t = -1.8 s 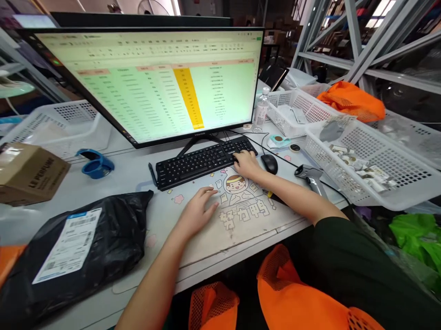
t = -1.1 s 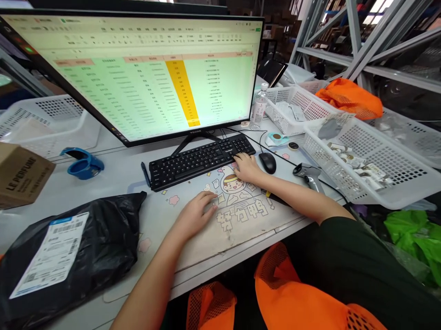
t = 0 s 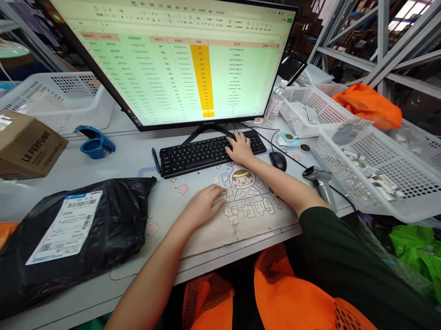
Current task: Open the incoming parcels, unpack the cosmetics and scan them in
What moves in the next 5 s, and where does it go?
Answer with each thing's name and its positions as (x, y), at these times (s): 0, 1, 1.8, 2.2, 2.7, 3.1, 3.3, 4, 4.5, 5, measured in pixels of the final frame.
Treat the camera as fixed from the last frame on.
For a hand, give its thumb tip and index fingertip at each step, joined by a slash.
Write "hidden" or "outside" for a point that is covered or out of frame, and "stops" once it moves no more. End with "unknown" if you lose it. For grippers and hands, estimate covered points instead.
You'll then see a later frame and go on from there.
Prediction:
black plastic mailer bag: (74, 234) (74, 234) (100, 218) (96, 237) (116, 232) (155, 232) (177, 248) (216, 237) (227, 221) (243, 237)
grey barcode scanner: (321, 183) (321, 183) (320, 186) (301, 199) (259, 227) (287, 209) (296, 204) (323, 187) stops
black and yellow utility knife: (290, 201) (290, 201) (290, 201) (290, 201) (290, 201) (290, 201) (290, 201) (290, 201) (311, 207) (320, 178)
left hand: (224, 199)/(228, 193) (210, 194)/(214, 186) (19, 272)/(27, 269) (49, 329)/(37, 324) (125, 317)/outside (145, 320)/outside (157, 312)/outside (189, 294)/(192, 287) (226, 259)/(227, 264) (237, 279)/(235, 282)
right hand: (227, 148)/(228, 141) (238, 163)/(239, 154) (316, 177)/(313, 163) unknown

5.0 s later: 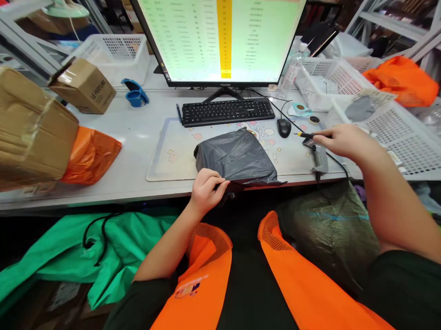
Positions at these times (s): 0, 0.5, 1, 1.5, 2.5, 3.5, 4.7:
black plastic mailer bag: (236, 159) (231, 166) (215, 168) (216, 168) (206, 164) (182, 171) (182, 171)
black and yellow utility knife: (314, 136) (286, 153) stops
flat brown box with white slogan: hidden hidden (230, 152) (224, 147) (232, 152) (225, 149) (240, 133)
left hand: (226, 178)/(224, 181) (233, 150)/(234, 144) (204, 129)/(202, 126) unknown
right hand: (304, 140)/(306, 139) (240, 166)/(239, 156) (241, 177)/(252, 182) (245, 171)/(257, 178) (249, 180)/(252, 180) (215, 163)/(208, 135) (272, 133)/(279, 139)

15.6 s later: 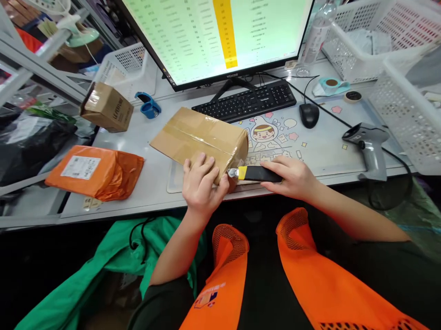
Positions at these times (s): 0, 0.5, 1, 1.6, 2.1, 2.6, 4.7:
black and yellow utility knife: (256, 173) (326, 141) (252, 191) (237, 184) (236, 178) (293, 145) (309, 162)
taped cardboard beauty box: (201, 144) (168, 165) (172, 163) (178, 160) (178, 161) (199, 162) (235, 171)
left hand: (223, 175)/(221, 173) (130, 207)/(125, 190) unknown
right hand: (261, 180)/(257, 165) (323, 147)/(323, 134) (260, 198)/(253, 181) (244, 190)/(238, 173) (242, 182)/(238, 165) (296, 162)/(287, 140) (296, 202)/(290, 194)

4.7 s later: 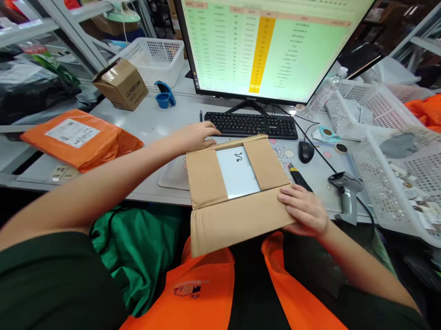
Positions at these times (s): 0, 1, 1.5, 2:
taped cardboard beauty box: (238, 183) (230, 164) (222, 158) (217, 150)
white product box: (238, 171) (237, 165) (231, 162) (224, 157)
clear plastic air cushion: hidden (201, 155) (198, 136) (273, 157)
left hand: (216, 137)/(216, 137) (148, 143)/(156, 139) (177, 131)/(178, 121) (177, 126)/(165, 100)
right hand: (287, 226)/(284, 218) (282, 168)/(276, 166) (192, 138)/(197, 128) (285, 159)/(290, 160)

